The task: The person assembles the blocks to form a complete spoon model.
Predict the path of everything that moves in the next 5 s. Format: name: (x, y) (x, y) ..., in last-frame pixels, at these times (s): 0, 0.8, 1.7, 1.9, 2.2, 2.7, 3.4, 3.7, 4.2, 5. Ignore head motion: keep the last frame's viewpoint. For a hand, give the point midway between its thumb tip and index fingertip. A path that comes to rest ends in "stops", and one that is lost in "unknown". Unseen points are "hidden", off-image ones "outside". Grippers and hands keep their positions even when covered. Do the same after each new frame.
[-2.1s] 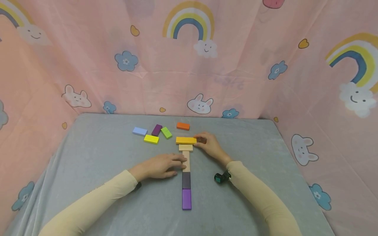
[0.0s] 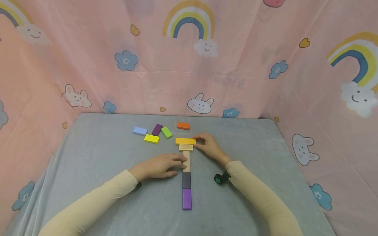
right hand: (198, 141) (198, 141) (199, 139) (199, 132) (197, 125) (192, 124) (190, 126) stops

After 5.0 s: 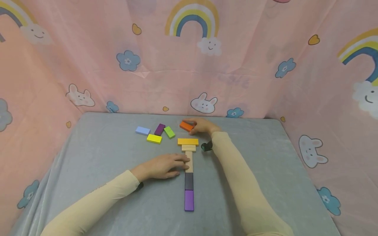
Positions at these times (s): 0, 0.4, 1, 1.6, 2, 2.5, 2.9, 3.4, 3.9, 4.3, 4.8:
orange block: (187, 127) (187, 127) (193, 126) (200, 129) (200, 130) (198, 132) stops
right hand: (191, 127) (191, 127) (198, 128) (204, 130) (205, 129) (204, 132) stops

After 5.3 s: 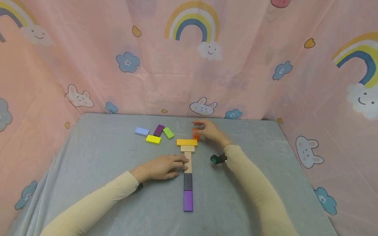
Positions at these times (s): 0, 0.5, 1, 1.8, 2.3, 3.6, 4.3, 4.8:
left hand: (188, 171) (188, 171) (188, 171) (189, 171) (190, 171) (156, 138) (155, 139) (160, 135)
right hand: (198, 127) (185, 128) (181, 130) (186, 133) (193, 148) (194, 167) stops

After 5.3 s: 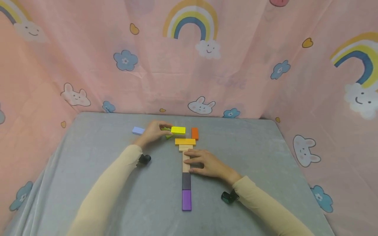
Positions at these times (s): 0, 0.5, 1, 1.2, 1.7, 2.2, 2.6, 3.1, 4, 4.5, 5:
bright yellow block: (178, 130) (185, 132) (185, 133) stops
lime green block: (168, 134) (168, 134) (168, 134) (168, 134) (168, 134) (168, 134) (168, 134) (168, 134) (168, 131) (169, 130) (178, 128)
left hand: (179, 130) (185, 130) (186, 132) (186, 133) (186, 133) (187, 134) (186, 133) (175, 127) (171, 131) (172, 130) (181, 127)

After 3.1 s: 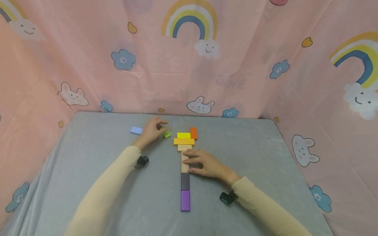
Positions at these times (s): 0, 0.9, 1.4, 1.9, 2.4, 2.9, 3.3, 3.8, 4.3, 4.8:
lime green block: (167, 134) (167, 131) (167, 130) (177, 128) (183, 129) stops
left hand: (174, 126) (169, 130) (171, 130) (180, 127) (185, 128) stops

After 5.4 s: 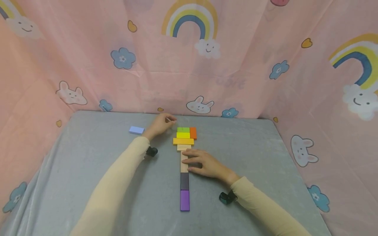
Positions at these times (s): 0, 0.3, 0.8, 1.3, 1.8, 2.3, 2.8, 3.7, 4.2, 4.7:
dark purple block: (154, 129) (154, 129) (154, 129) (154, 130) (154, 130) (156, 130) (171, 129) (173, 132) stops
left hand: (181, 121) (168, 119) (157, 126) (159, 128) (159, 130) (162, 129) (176, 129) stops

